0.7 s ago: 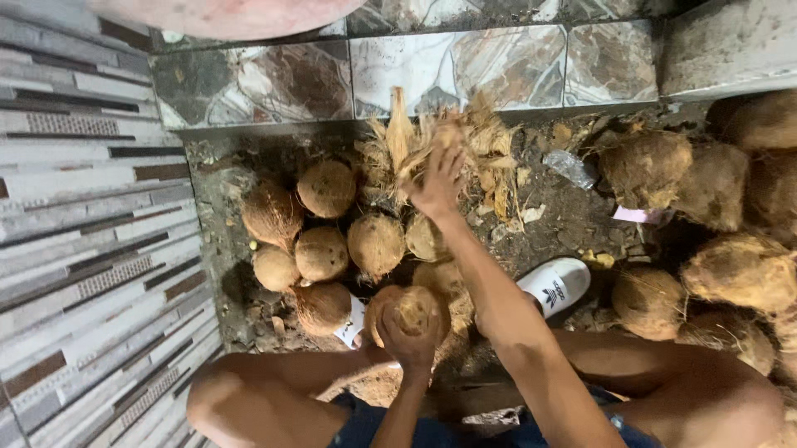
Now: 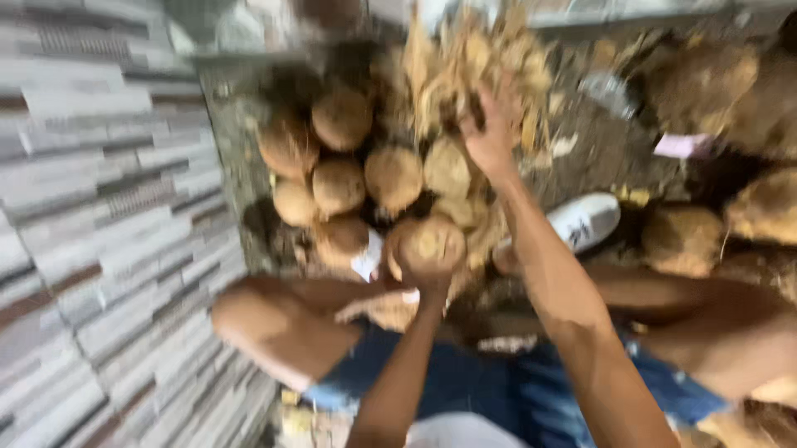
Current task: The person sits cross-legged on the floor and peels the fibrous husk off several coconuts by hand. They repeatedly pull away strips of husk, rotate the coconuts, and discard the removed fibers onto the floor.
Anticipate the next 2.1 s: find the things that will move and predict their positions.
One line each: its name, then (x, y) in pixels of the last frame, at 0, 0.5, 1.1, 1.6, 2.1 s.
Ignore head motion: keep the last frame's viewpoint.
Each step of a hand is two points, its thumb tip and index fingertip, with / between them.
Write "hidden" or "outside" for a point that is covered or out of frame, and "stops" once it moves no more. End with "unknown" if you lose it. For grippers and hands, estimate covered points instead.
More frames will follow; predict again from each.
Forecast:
left hand: (454, 230)/(407, 225) (455, 252)/(397, 231) (466, 271)/(431, 217) (453, 249)/(413, 216) (454, 251)/(415, 212)
right hand: (459, 111)/(466, 71) (421, 247)/(415, 225) (442, 239)/(452, 234) (424, 241)/(426, 239) (428, 235)/(425, 233)

